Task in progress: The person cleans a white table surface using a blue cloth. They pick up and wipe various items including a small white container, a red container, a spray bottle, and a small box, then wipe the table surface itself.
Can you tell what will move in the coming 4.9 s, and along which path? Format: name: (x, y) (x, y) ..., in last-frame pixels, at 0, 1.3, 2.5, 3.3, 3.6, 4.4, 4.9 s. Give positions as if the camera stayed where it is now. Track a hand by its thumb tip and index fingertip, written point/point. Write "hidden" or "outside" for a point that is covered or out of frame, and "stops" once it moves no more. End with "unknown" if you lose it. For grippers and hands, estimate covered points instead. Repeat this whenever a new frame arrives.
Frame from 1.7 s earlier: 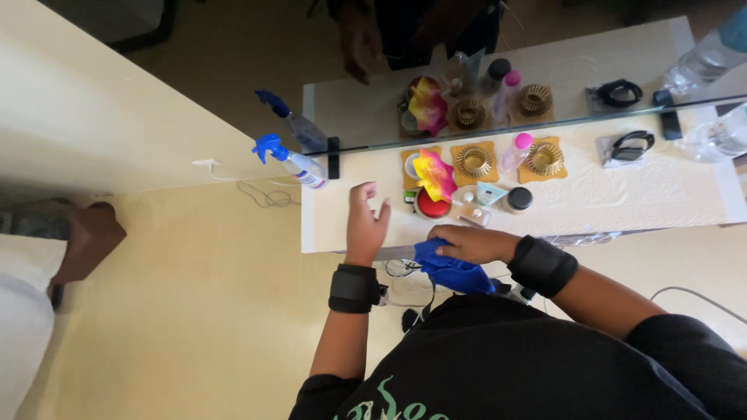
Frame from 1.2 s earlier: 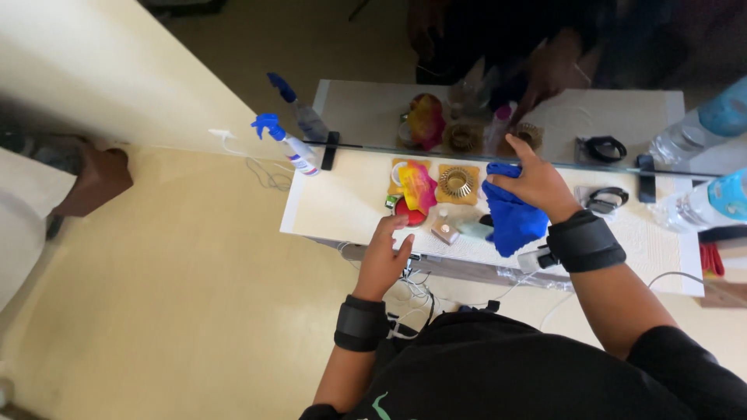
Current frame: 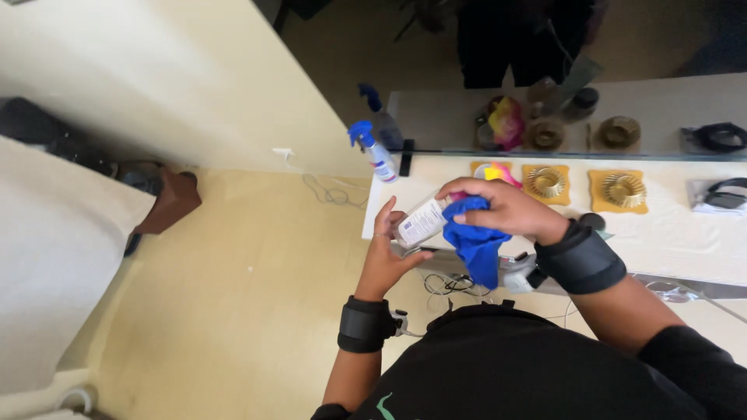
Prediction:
blue cloth: (475, 239) (394, 208) (457, 252) (442, 243) (441, 245) (526, 281) (531, 279)
clear bottle with pink cap: (423, 222) (381, 216) (375, 205) (376, 187) (375, 184) (374, 176) (374, 176)
yellow and pink pouch: (498, 175) (498, 175) (498, 175) (498, 175) (498, 175) (498, 175) (491, 188)
left hand: (429, 252)/(393, 198) (369, 239)/(395, 239) (387, 215)/(381, 197) (376, 195)/(382, 184) (374, 195)/(375, 178) (467, 213)/(454, 193) (488, 197)/(474, 187)
right hand: (459, 223)/(439, 199) (409, 241)/(396, 220) (442, 242)/(448, 227) (449, 250)/(446, 231) (446, 249)/(447, 231) (517, 268)/(517, 244) (529, 274)/(527, 248)

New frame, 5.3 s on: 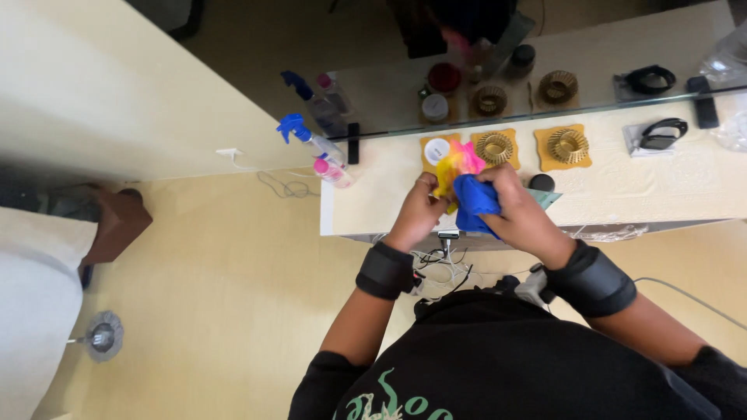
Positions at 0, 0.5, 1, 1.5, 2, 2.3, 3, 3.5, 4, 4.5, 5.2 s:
blue cloth: (474, 203) (414, 224) (434, 235) (415, 216) (389, 206) (391, 207) (394, 213) (396, 216) (403, 239) (463, 237) (471, 210)
clear bottle with pink cap: (331, 173) (331, 173) (331, 173) (330, 174) (318, 199) (321, 192) stops
yellow and pink pouch: (458, 167) (376, 208) (385, 190) (370, 167) (338, 178) stops
left hand: (447, 197)/(440, 187) (396, 219)/(389, 199) (366, 204)/(357, 203) (350, 173)/(316, 171) (341, 197)/(315, 186) (346, 192)/(318, 181) (346, 194)/(306, 183) (348, 202)/(312, 190) (369, 226)/(361, 222) (447, 211)/(445, 176) (447, 202)/(431, 173)
right hand: (483, 214)/(480, 178) (420, 236)/(407, 206) (407, 204)/(415, 198) (393, 181)/(401, 170) (358, 180)/(363, 171) (361, 184)/(365, 169) (363, 187)/(383, 177) (370, 187)/(375, 170) (387, 234)/(395, 206) (459, 244)/(456, 205) (459, 211)/(463, 179)

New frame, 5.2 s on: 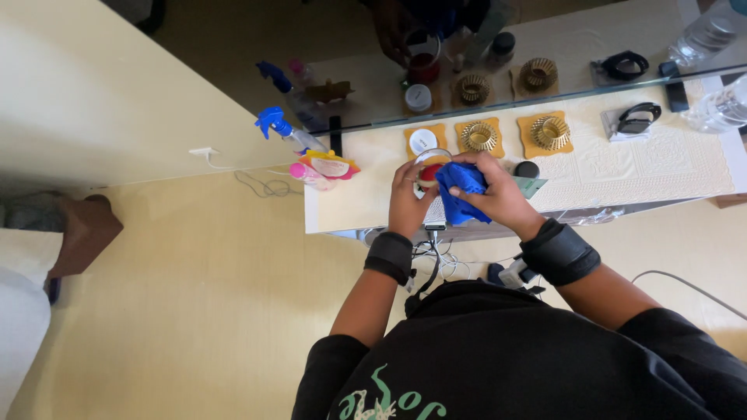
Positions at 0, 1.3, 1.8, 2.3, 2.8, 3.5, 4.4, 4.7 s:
blue cloth: (462, 192) (433, 240) (397, 207) (395, 204) (415, 223) (432, 206) (428, 216) (428, 214)
tape roll ring: (433, 168) (369, 207) (386, 151) (365, 151) stops
left hand: (436, 189)/(420, 160) (355, 224)/(358, 203) (362, 246)/(364, 240) (355, 260)/(356, 252) (366, 247)/(367, 238) (394, 242)/(391, 230) stops
right hand: (451, 194)/(454, 162) (406, 231)/(393, 215) (377, 176)/(392, 168) (368, 182)/(380, 158) (390, 217)/(398, 176) (425, 191)/(434, 167) (426, 202)/(423, 178) (427, 200)/(422, 176)

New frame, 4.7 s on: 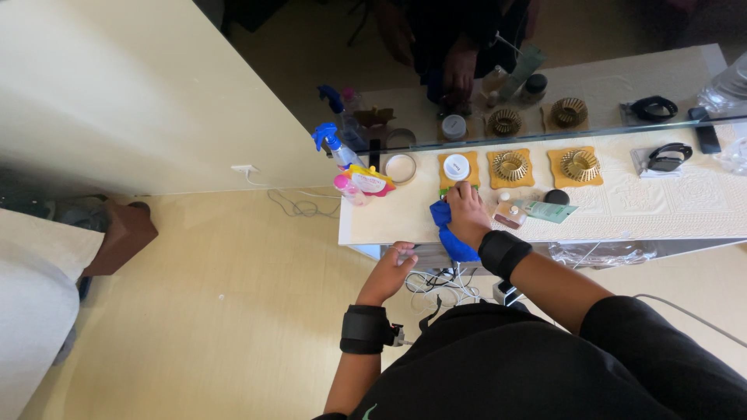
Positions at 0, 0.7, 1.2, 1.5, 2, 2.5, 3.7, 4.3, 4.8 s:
blue cloth: (451, 233) (418, 240) (446, 243) (462, 261) (454, 253) (452, 229) (433, 215) (431, 213) (434, 219)
round red container: hidden (412, 223) (410, 226) (415, 242) (404, 231) (430, 187) (409, 172) stops
left hand: (415, 259)/(413, 247) (399, 232)/(400, 204) (398, 224)/(401, 204) (401, 224)/(407, 219) (388, 216)/(393, 211) (392, 237)/(386, 222) (400, 254)/(388, 244) (396, 250)/(384, 242) (396, 253)/(388, 248)
right hand: (451, 220)/(448, 196) (422, 235)/(413, 213) (434, 231)/(416, 196) (421, 241)/(423, 231) (427, 239)/(420, 227) (434, 208)/(424, 190) (413, 192)/(405, 171) (408, 193)/(407, 168) (409, 197)/(407, 166)

